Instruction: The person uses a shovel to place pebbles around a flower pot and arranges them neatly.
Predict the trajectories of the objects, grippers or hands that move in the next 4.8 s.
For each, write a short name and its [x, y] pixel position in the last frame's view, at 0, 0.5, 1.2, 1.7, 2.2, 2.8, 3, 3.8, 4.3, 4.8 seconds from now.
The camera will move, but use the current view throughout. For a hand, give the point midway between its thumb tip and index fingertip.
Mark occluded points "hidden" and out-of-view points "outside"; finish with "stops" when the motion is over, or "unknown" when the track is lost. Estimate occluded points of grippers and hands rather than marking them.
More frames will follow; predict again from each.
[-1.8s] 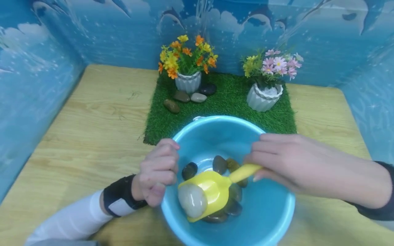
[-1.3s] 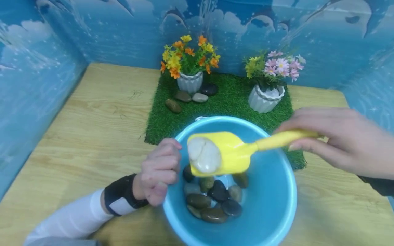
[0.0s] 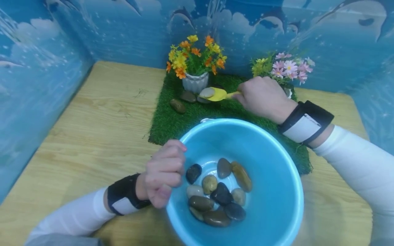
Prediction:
yellow plastic shovel: [224, 95] [222, 91] [227, 77] [231, 115] [234, 155] [227, 157] [227, 158] [216, 177] [224, 185] [238, 184]
black oblong pebble: [193, 173] [193, 173] [193, 173] [193, 173] [193, 173] [193, 173] [193, 173] [194, 178] [198, 199] [200, 202]
right hand: [238, 100] [231, 93] [242, 78] unknown

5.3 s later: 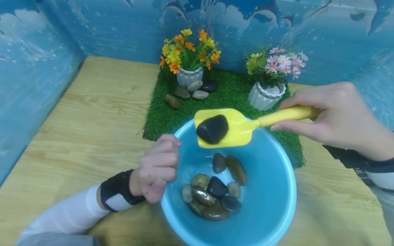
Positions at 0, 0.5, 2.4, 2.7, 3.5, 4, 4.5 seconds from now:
yellow plastic shovel: [249, 126] [243, 86] hidden [238, 156] [214, 167] [215, 174] [237, 170]
black oblong pebble: [212, 129] [221, 78] [210, 79] stops
tan speckled round pebble: [200, 181] [200, 181] [200, 181] [200, 181] [190, 174] [189, 185] [197, 184]
right hand: [277, 122] [263, 91] unknown

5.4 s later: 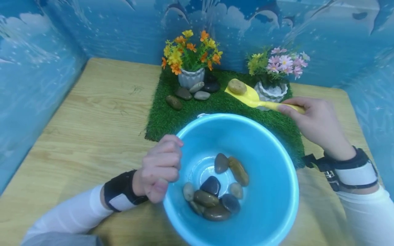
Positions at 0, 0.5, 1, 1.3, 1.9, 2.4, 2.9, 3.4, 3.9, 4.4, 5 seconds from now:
yellow plastic shovel: [257, 103] [257, 106] [253, 107] [252, 106] [262, 98] [260, 140] [234, 165] [225, 172] [224, 176] [230, 174] [244, 164]
tan speckled round pebble: [237, 87] [243, 91] [241, 93] [243, 93] [249, 92] stops
black triangular pebble: [211, 186] [211, 186] [211, 186] [211, 186] [211, 186] [211, 186] [211, 186] [212, 191] [208, 195] [211, 196] [214, 187]
brown oval pebble: [206, 199] [206, 199] [206, 199] [206, 199] [206, 199] [206, 199] [206, 199] [206, 199] [198, 211] [197, 212] [206, 202]
right hand: [279, 105] [272, 112] [268, 115] [270, 117] [280, 111] [291, 136] [249, 155] [239, 169] [238, 168] [250, 165] [269, 153]

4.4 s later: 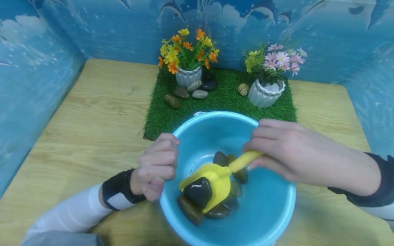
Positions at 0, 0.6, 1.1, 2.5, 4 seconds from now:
yellow plastic shovel: [225, 172] [240, 162] [262, 107] [263, 109] hidden
black triangular pebble: [198, 192] [205, 183] [231, 98] hidden [243, 102]
brown oval pebble: [190, 210] [199, 200] stops
right hand: [245, 162] [265, 150] [295, 103] [285, 114] unknown

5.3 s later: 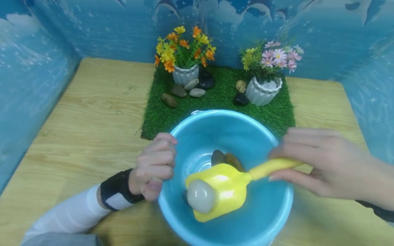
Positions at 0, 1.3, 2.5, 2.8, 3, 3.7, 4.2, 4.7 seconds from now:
yellow plastic shovel: [243, 178] [271, 116] [252, 144] [228, 157] [223, 165] [214, 172] [215, 176] [247, 161]
whitish round pebble: [201, 196] [254, 105] [252, 109] stops
brown oval pebble: [198, 199] [198, 199] [198, 199] [198, 199] [198, 199] [189, 197] [191, 203] [205, 184]
right hand: [277, 170] [293, 119] [286, 144] [248, 150] [238, 154] [232, 169] [230, 167] [275, 149]

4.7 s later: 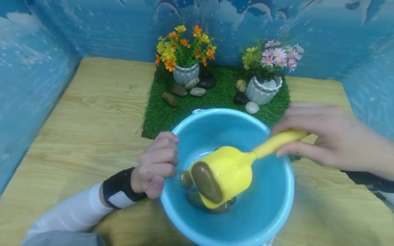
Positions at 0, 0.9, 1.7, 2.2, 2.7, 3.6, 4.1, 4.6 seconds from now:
yellow plastic shovel: [247, 159] [294, 119] [308, 115] hidden hidden [218, 175] [244, 171] [313, 109]
brown oval pebble: [207, 182] [270, 108] [269, 109] [269, 109] [269, 109] [269, 109] [269, 109] hidden
dark grey round pebble: [216, 182] [216, 182] [216, 182] [216, 182] [216, 182] [197, 200] [209, 202] [275, 108]
right hand: [275, 147] [319, 121] [335, 119] unknown

